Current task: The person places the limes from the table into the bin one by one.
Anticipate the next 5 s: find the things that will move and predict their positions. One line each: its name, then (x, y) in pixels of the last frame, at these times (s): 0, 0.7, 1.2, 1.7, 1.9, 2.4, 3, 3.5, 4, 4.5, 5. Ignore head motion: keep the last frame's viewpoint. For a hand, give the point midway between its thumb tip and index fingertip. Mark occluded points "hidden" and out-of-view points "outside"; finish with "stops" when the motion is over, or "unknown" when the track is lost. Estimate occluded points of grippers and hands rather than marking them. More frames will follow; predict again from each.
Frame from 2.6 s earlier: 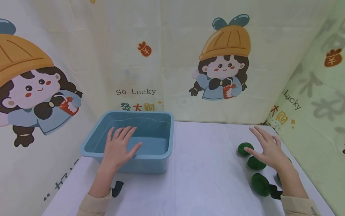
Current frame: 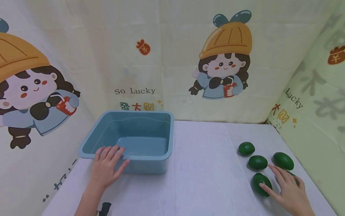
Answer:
green lime: (261, 184) (261, 184) (261, 184) (261, 184) (262, 184) (261, 185) (262, 183) (259, 177) (253, 168) (247, 161) (240, 153)
right hand: (267, 176) (265, 182) (264, 185) (263, 186) (263, 186) (263, 186) (263, 185) (259, 179) (253, 170) (247, 162) (240, 154)

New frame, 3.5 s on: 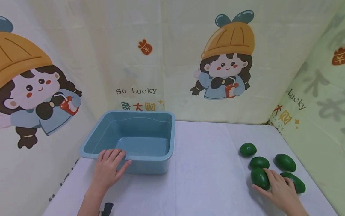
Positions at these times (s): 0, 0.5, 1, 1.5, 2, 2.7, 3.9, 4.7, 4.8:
green lime: (260, 179) (255, 169) (249, 162) (242, 154) (233, 148) (221, 139) (200, 125) (183, 121) (180, 121)
right hand: (261, 180) (255, 172) (248, 163) (242, 156) (233, 150) (221, 141) (198, 127) (181, 122) (178, 122)

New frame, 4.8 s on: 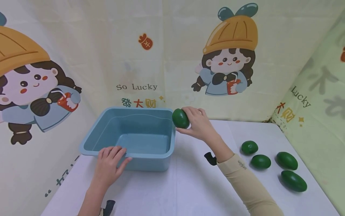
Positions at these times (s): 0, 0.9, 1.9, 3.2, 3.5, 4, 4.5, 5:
green lime: (181, 119) (163, 119) (154, 125) (159, 150) stops
right hand: (179, 120) (160, 120) (151, 127) (148, 131) (149, 130) (154, 126) (163, 122) (173, 120)

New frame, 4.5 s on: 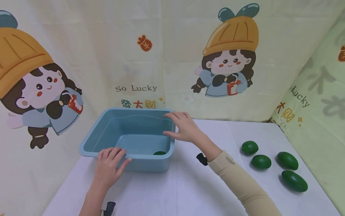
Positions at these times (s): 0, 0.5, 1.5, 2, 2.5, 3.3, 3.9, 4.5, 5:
right hand: (163, 125) (173, 124) (195, 129) (206, 131) (214, 132) (224, 136) (231, 139) (237, 140) (242, 142)

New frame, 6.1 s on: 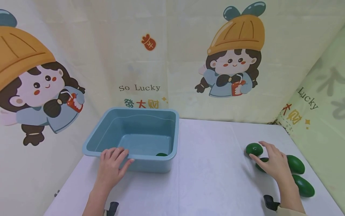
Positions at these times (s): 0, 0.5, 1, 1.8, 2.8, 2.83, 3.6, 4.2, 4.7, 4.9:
right hand: (258, 150) (260, 154) (262, 157) (265, 160) (269, 165) stops

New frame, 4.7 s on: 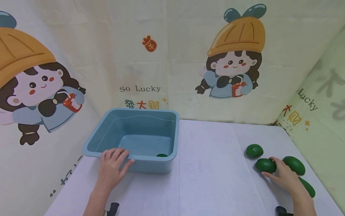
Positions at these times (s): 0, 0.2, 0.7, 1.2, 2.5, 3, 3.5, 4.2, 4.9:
green lime: (266, 166) (266, 166) (265, 166) (266, 165) (266, 157) (261, 153) (252, 149) (240, 142) (224, 133)
right hand: (269, 167) (269, 167) (269, 167) (270, 166) (268, 160) (262, 155) (255, 151) (243, 144) (226, 135)

